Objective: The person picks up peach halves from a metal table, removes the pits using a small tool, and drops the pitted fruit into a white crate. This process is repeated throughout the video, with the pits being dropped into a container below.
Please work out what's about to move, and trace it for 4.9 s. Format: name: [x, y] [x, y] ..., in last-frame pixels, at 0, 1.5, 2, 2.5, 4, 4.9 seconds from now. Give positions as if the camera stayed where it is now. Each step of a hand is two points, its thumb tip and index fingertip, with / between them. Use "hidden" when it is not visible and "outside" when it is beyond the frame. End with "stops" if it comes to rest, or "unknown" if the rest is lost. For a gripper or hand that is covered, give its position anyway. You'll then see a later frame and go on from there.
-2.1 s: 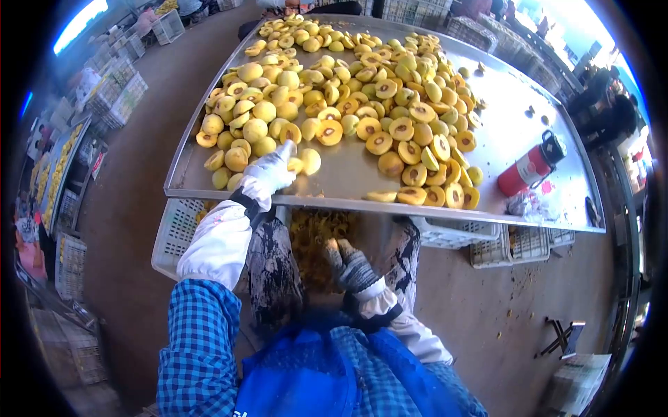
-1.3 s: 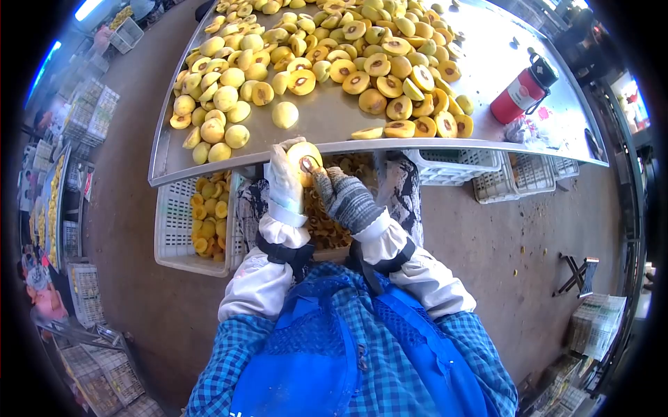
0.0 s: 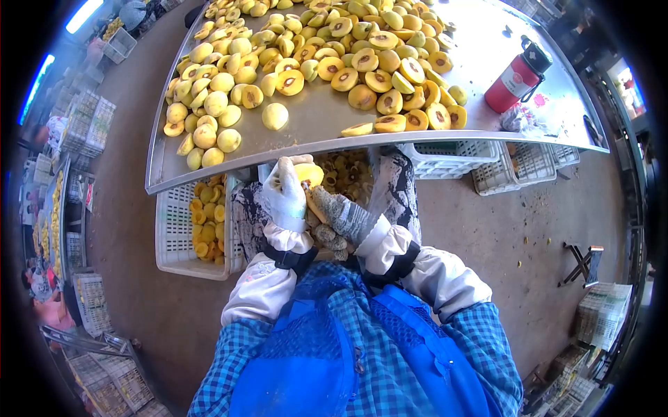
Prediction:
small pitting tool: [312, 200] [291, 184] [321, 190] [341, 171] [303, 183] [296, 214]
yellow peach half: [307, 175] [269, 195] [185, 230] hidden hidden hidden
yellow peach half: [274, 116] [274, 116] [274, 116] [279, 112] [297, 171] [297, 190]
left hand: [282, 158]/[307, 162] [251, 181]/[252, 178] [196, 217]/[172, 207] [290, 103]/[285, 105] [268, 163]/[288, 160] [265, 172]/[298, 174]
right hand: [309, 199]/[308, 214] [276, 204]/[280, 184] [308, 206]/[314, 201] [340, 187]/[334, 168] [314, 209]/[304, 187] [303, 207]/[302, 233]

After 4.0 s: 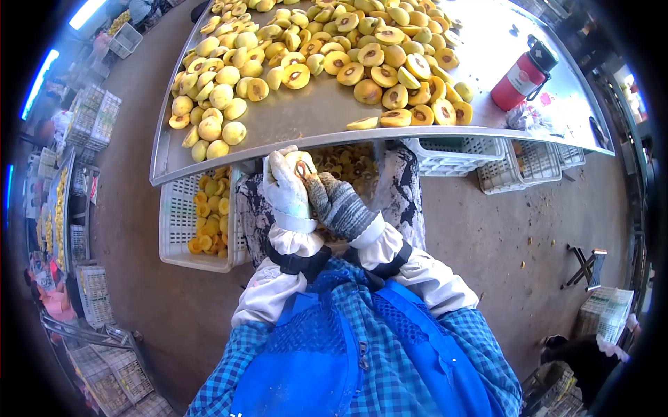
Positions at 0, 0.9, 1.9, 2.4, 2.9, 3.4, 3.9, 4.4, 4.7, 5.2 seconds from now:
small pitting tool: [307, 175] [299, 205] [319, 190] [324, 125] [310, 154] [311, 185] [312, 190] [319, 199] [316, 210] [314, 210]
yellow peach half: [302, 164] [301, 182] hidden hidden hidden hidden hidden hidden hidden hidden
yellow peach half: [257, 90] [257, 90] [257, 90] [269, 119] [294, 158] [297, 178] [305, 181] [314, 185] [310, 187] hidden
left hand: [272, 154]/[292, 151] [269, 163]/[302, 166] [256, 91]/[262, 68] [281, 120]/[277, 105] [289, 151]/[297, 147] [271, 159]/[294, 154] [285, 173]/[292, 169] [294, 165]/[315, 169] [290, 165]/[315, 169] [250, 95]/[234, 78]
right hand: [317, 201]/[308, 179] [306, 198]/[304, 224] [318, 200]/[320, 212] [309, 139]/[316, 126] [304, 167]/[307, 158] [317, 200]/[313, 190] [318, 213]/[311, 190] [319, 196]/[318, 218] [320, 198]/[316, 223] [318, 214]/[313, 208]

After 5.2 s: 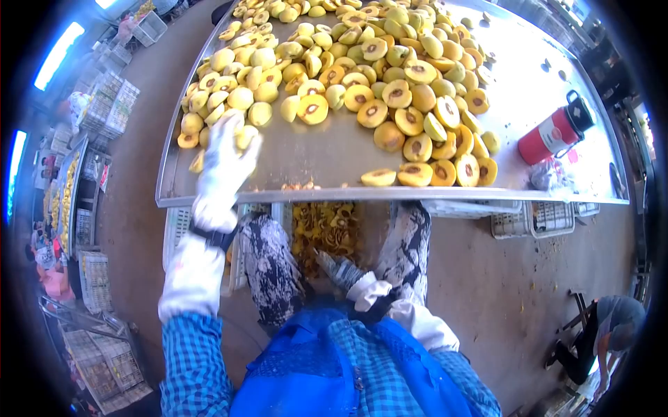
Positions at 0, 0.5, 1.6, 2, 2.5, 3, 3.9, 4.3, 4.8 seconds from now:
small pitting tool: [319, 255] [324, 241] [311, 238] [313, 240] [319, 244] [325, 258] [325, 255] [330, 245] [315, 239]
yellow peach half: [290, 108] [264, 138] [306, 227] [308, 234] [313, 239] [327, 249] hidden hidden hidden
yellow peach half: [312, 108] [312, 108] [312, 108] [312, 108] [312, 108] [312, 108] [314, 107] [308, 132] [295, 222]
left hand: [257, 141]/[240, 119] [244, 120]/[266, 123] [269, 217]/[301, 210] [270, 223]/[303, 214] [281, 220]/[317, 223] [312, 217]/[336, 238] [315, 111]/[297, 96] [310, 130]/[311, 128] [261, 205]/[297, 196]
right hand: [323, 260]/[318, 252] [326, 246]/[321, 250] [307, 254]/[309, 241] [316, 257]/[312, 241] [320, 264]/[314, 252] [328, 262]/[322, 266] [327, 259]/[322, 271] [331, 253]/[324, 257] [314, 252]/[329, 246]

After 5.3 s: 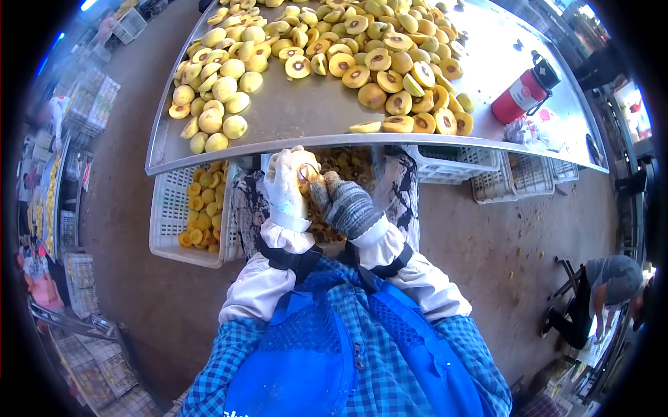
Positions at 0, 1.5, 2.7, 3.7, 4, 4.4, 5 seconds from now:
small pitting tool: [314, 178] [332, 207] [313, 159] [320, 189] [330, 200] [325, 195] [326, 208]
yellow peach half: [305, 170] [249, 190] hidden hidden hidden hidden hidden
yellow peach half: [297, 67] [297, 67] [289, 147] [315, 176] [321, 191] [317, 190] [323, 203]
left hand: [281, 153]/[297, 151] [241, 176]/[242, 171] [259, 125]/[293, 126] [295, 160]/[311, 162] [323, 170]/[325, 183] [306, 172]/[316, 171] [333, 191]/[335, 186]
right hand: [312, 186]/[327, 187] [335, 202]/[329, 226] [315, 168]/[319, 170] [318, 197]/[334, 192] [325, 208]/[339, 204] [325, 207]/[317, 205] [326, 214]/[320, 219]

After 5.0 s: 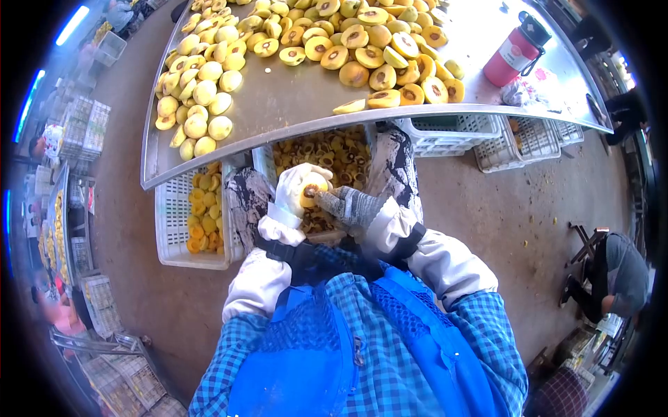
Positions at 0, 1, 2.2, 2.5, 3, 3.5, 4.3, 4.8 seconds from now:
small pitting tool: [318, 196] [316, 202] [301, 182] [296, 192] [300, 181] [302, 185] [302, 214] [318, 198]
yellow peach half: [312, 192] [192, 189] hidden hidden hidden hidden hidden hidden
yellow peach half: [350, 106] [350, 106] [274, 176] [282, 174] [293, 177] [297, 176] [295, 187] hidden
left hand: [320, 178]/[322, 172] [197, 179]/[194, 176] [254, 170]/[279, 152] [258, 159]/[285, 152] [278, 165]/[292, 156] [277, 158]/[291, 157] [268, 160]/[299, 167] [352, 82]/[328, 76]
right hand: [318, 202]/[314, 208] [312, 212]/[309, 210] [301, 194]/[305, 195] [298, 203]/[307, 198] [309, 203]/[304, 188] [311, 212]/[301, 187] [300, 197]/[299, 227] [317, 200]/[311, 208]

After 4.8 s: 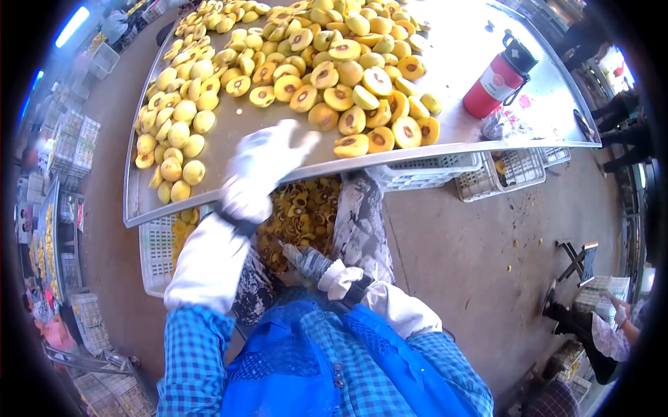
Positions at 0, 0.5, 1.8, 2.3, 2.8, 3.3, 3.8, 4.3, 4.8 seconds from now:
small pitting tool: [286, 248] hidden [266, 226] [265, 223] [260, 226] [260, 229] [274, 233] [278, 228] [275, 227]
yellow peach half: [351, 146] [346, 140] [260, 217] [252, 217] [253, 220] [255, 223] [269, 224] stops
left hand: [310, 140]/[288, 131] [354, 134]/[336, 122] [229, 203]/[253, 198] [225, 209]/[242, 198] [229, 209]/[245, 202] [230, 211]/[244, 205] [251, 205]/[268, 206] [252, 203]/[264, 202] [248, 202]/[263, 204]
right hand: [284, 252]/[281, 255] [281, 256]/[282, 259] [265, 237]/[278, 232] [265, 245]/[260, 227] [270, 256]/[258, 225] [268, 252]/[257, 229] [272, 240]/[290, 236] [273, 235]/[291, 235] [278, 235]/[275, 234]

